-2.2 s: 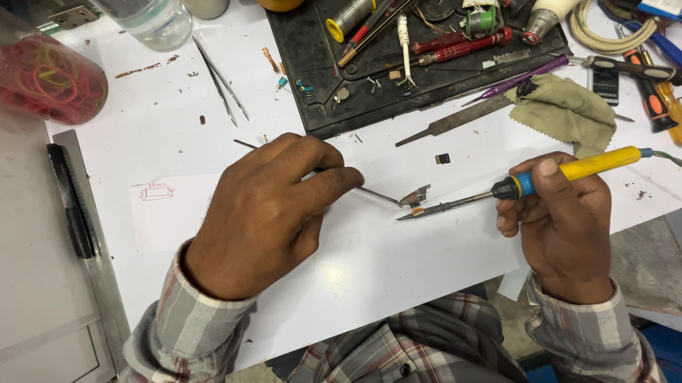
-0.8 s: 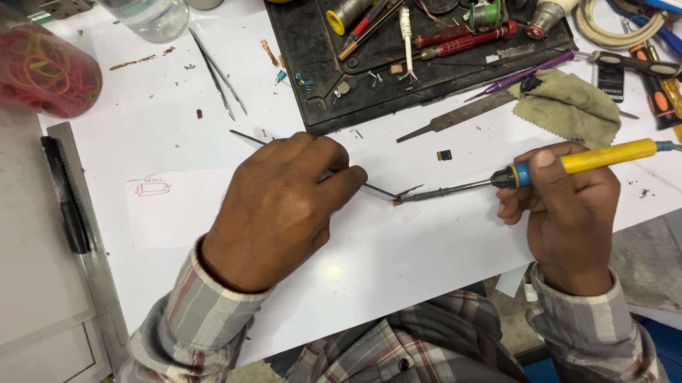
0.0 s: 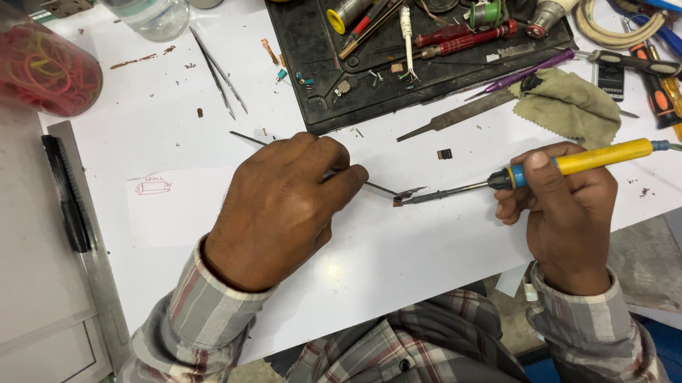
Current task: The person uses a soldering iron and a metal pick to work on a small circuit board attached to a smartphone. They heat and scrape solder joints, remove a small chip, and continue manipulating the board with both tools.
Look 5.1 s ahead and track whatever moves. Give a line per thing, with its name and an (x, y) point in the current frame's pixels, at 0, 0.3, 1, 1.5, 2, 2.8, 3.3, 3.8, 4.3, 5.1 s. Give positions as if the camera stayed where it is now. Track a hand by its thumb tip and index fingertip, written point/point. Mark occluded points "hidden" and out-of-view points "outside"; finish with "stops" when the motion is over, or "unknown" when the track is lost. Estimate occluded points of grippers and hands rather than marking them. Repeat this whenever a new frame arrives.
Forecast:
yellow and blue soldering iron: (518, 176) (517, 178) (524, 177) (526, 176) (530, 175) stops
small circuit board with flex connector: (407, 194) (406, 196) (421, 187) stops
right hand: (539, 158)/(522, 165) (538, 159)/(521, 166) (547, 159)/(526, 171) (552, 158)/(527, 173) (557, 155)/(529, 173) stops

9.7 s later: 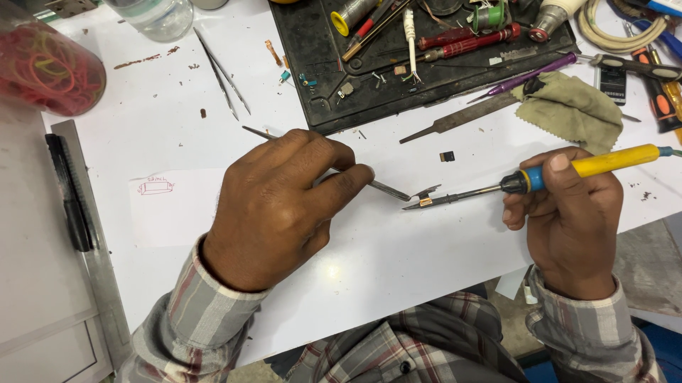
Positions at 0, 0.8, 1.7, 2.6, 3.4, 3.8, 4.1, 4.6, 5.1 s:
small circuit board with flex connector: (426, 193) (426, 193) (426, 192) (420, 189) (407, 187) stops
left hand: (326, 189)/(363, 173) (327, 187)/(361, 171) (330, 184)/(361, 172) (317, 185)/(354, 168) (337, 182)/(355, 169) (342, 181)/(357, 168) stops
right hand: (561, 160)/(533, 175) (560, 159)/(532, 176) (560, 158)/(532, 176) (573, 154)/(546, 174) (550, 152)/(530, 166) (547, 153)/(529, 167) (545, 155)/(526, 168) (554, 152)/(532, 168) (543, 155)/(526, 169)

